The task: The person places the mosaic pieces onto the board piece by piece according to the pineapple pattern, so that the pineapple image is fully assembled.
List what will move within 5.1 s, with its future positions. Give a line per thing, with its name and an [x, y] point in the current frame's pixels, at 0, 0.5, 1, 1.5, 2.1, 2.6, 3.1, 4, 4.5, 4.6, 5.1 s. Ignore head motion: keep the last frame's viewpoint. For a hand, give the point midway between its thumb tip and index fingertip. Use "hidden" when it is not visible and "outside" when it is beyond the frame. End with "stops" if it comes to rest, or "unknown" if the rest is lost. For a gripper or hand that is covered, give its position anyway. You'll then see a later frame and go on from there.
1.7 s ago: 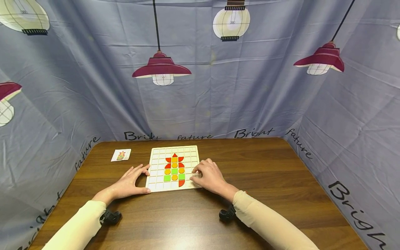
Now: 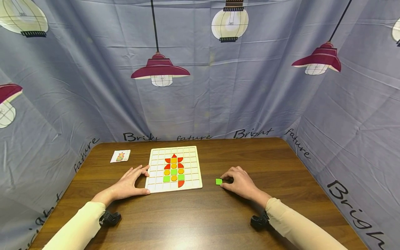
green square mosaic piece: [219, 182] [219, 181] [218, 181] [204, 175] [179, 179] [174, 184] stops
right hand: [225, 184] [225, 184] [224, 183] [210, 177] [186, 180] [181, 185] [181, 184] [214, 177] [237, 186] [241, 191] [246, 196]

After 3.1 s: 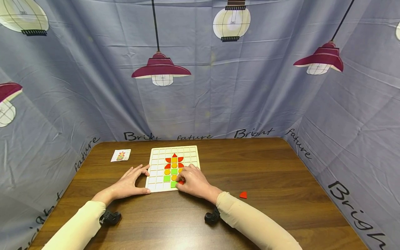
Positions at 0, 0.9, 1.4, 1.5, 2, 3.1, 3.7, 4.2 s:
red quarter-circle mosaic piece: [244, 195] [244, 195] [244, 195] [244, 195] [243, 194] [237, 190] [234, 189] [232, 189]
right hand: [181, 184] [215, 177] [238, 187] [242, 191] [247, 196] [239, 192] [241, 190] [237, 190]

